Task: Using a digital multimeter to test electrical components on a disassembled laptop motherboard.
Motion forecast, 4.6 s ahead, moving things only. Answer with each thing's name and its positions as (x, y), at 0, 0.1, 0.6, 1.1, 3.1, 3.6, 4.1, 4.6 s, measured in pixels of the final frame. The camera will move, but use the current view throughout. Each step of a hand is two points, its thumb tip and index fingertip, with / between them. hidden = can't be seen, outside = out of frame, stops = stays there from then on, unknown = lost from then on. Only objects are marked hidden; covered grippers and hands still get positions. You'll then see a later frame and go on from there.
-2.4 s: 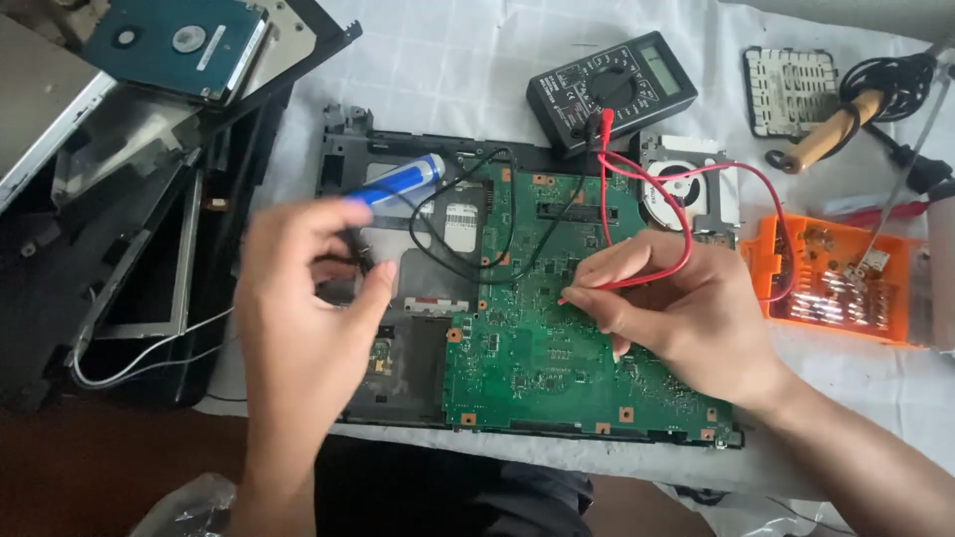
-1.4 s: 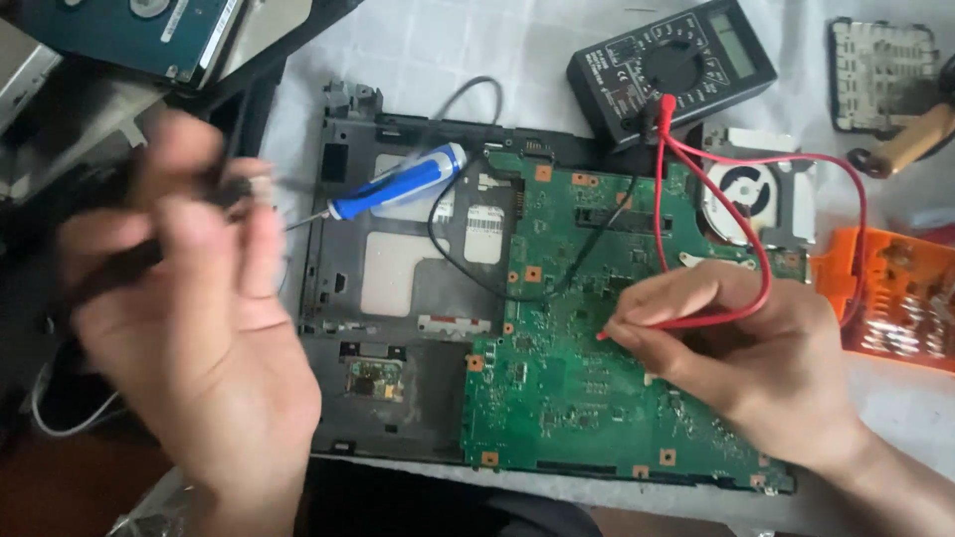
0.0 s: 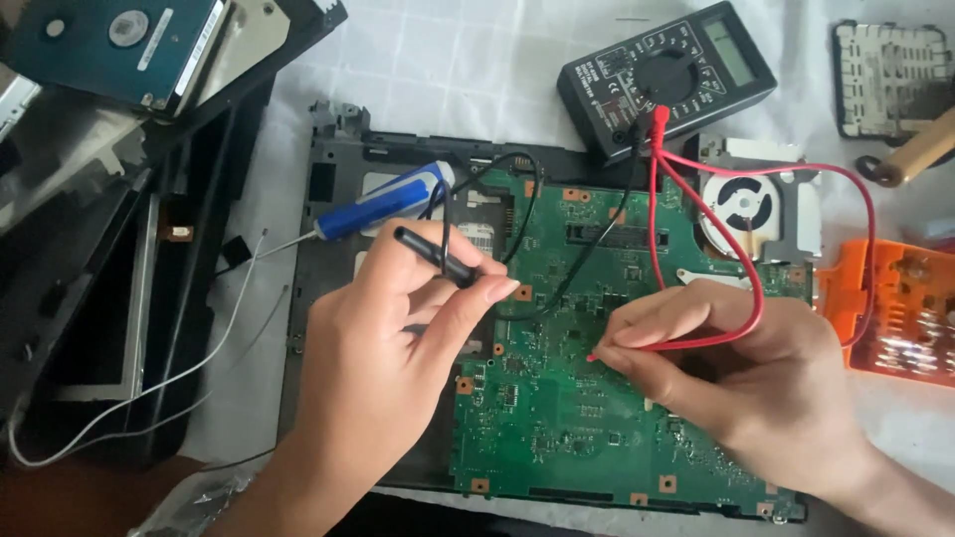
black digital multimeter: (666, 79) (666, 79) (666, 79) (666, 79) hidden hidden (599, 118) outside
red test probe with lead: (615, 349) (615, 349) (619, 336) (644, 324) outside outside outside outside
black test probe with lead: (439, 258) (448, 260) (509, 294) (509, 294) (607, 98) outside hidden hidden
left hand: (498, 286)/(469, 273) (509, 291)/(477, 274) (522, 315)/(509, 279) (495, 341)/(495, 273) unknown
right hand: (616, 365)/(629, 356) (615, 365)/(632, 357) (613, 348)/(620, 330) (636, 325)/(638, 322) outside outside outside outside

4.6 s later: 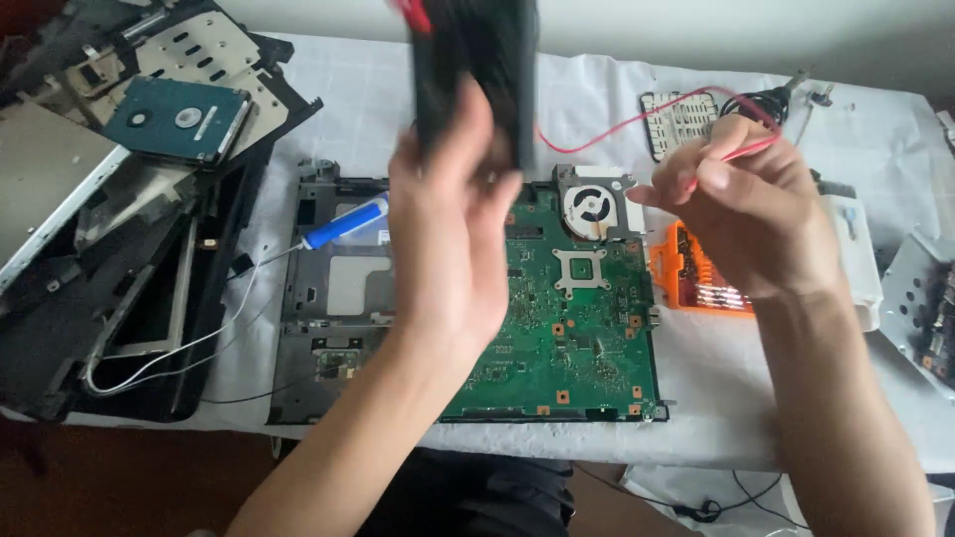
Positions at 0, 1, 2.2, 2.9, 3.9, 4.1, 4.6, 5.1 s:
black digital multimeter: (475, 82) (553, 223) stops
red test probe with lead: (722, 161) (574, 251) (538, 310) (670, 274) (643, 290) (639, 292) (636, 293) (640, 285)
black test probe with lead: hidden (433, 117) (393, 232) (381, 289) (383, 289) (381, 282) (390, 283) (420, 315)
left hand: (473, 117)/(458, 110) (498, 281)/(503, 260) (431, 271)/(425, 253) (429, 302)/(421, 289) (427, 298)/(414, 288) (424, 297)/(414, 281) (431, 297)/(417, 283) (446, 310)/(435, 301)
right hand: (706, 173)/(714, 179) (560, 258)/(570, 256) (528, 323)/(532, 319) (653, 273)/(666, 269) (633, 294)/(651, 288) (631, 293)/(649, 290) (627, 294)/(645, 293) (630, 287)/(648, 283)

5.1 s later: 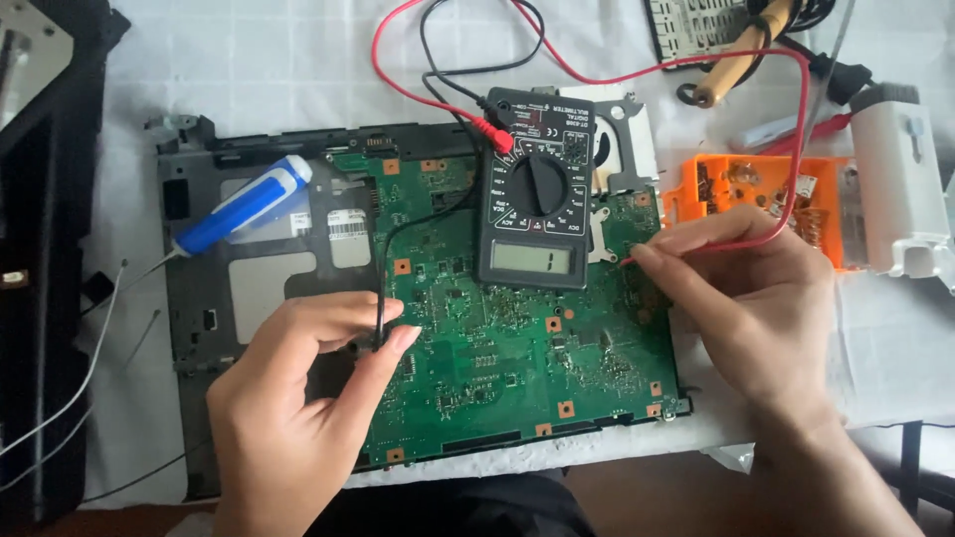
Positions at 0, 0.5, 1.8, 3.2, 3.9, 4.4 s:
red test probe with lead: (654, 254) (655, 264) (637, 265) (639, 255) (637, 256) (646, 250)
left hand: (399, 330)/(381, 322) (398, 328)/(387, 310) (399, 328)/(390, 309) (396, 328)/(388, 309) (403, 332)/(385, 302) (542, 369)/(521, 346)
right hand: (640, 256)/(665, 250) (646, 261)/(665, 258) (631, 277)/(642, 261) (626, 272)/(637, 245) (624, 271)/(639, 253) (625, 269)/(639, 256)

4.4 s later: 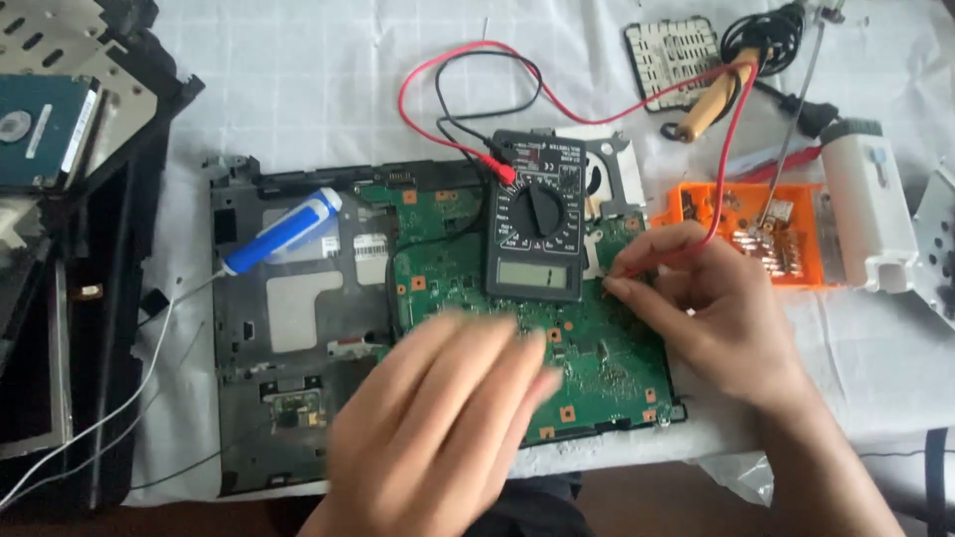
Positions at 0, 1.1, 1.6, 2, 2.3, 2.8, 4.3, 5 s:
black digital multimeter: (537, 215) (537, 215) (529, 228) (524, 228) (526, 224) (496, 230) (478, 228) (478, 228)
red test probe with lead: (636, 270) (631, 273) (623, 282) (620, 285) (621, 286) (626, 281) (571, 277) (573, 275)
left hand: (540, 368)/(521, 347) (507, 296)/(530, 284) (494, 328)/(513, 317) (528, 315)/(523, 294) (496, 299)/(548, 282) (479, 312)/(511, 298) (358, 314)/(371, 296) (361, 325)/(387, 303)
right hand: (618, 288)/(629, 276) (617, 284)/(629, 275) (612, 295)/(624, 283) (610, 296)/(621, 284) (609, 296)/(621, 284) (610, 292)/(625, 279) (559, 295)/(558, 290) (558, 296)/(557, 287)

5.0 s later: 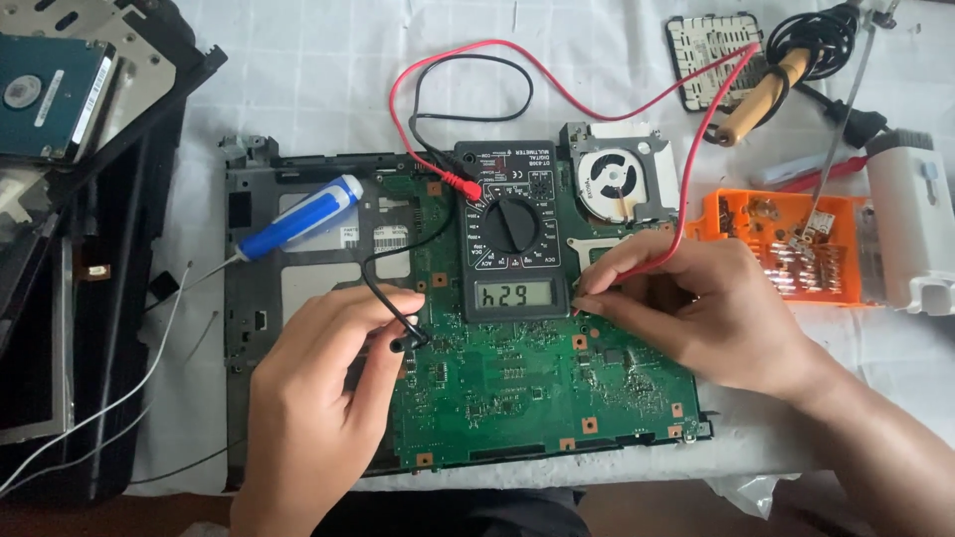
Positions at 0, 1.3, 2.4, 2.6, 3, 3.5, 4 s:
left hand: (387, 328)/(413, 305) (409, 371)/(434, 308) (433, 339)/(429, 319) stops

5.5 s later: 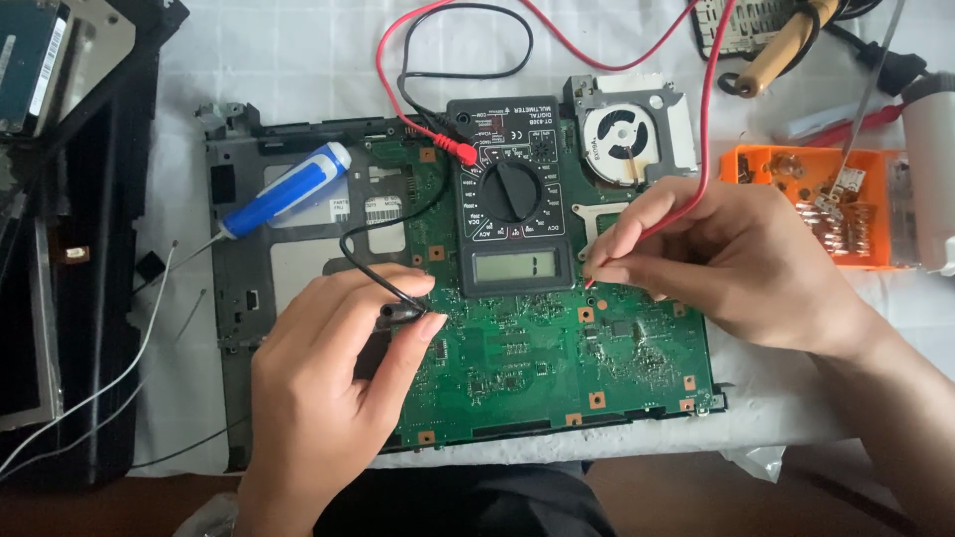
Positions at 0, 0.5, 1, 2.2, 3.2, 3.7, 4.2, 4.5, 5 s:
right hand: (612, 272)/(612, 264) (613, 271)/(609, 264) (607, 274)/(604, 260) (595, 280)/(601, 260) stops

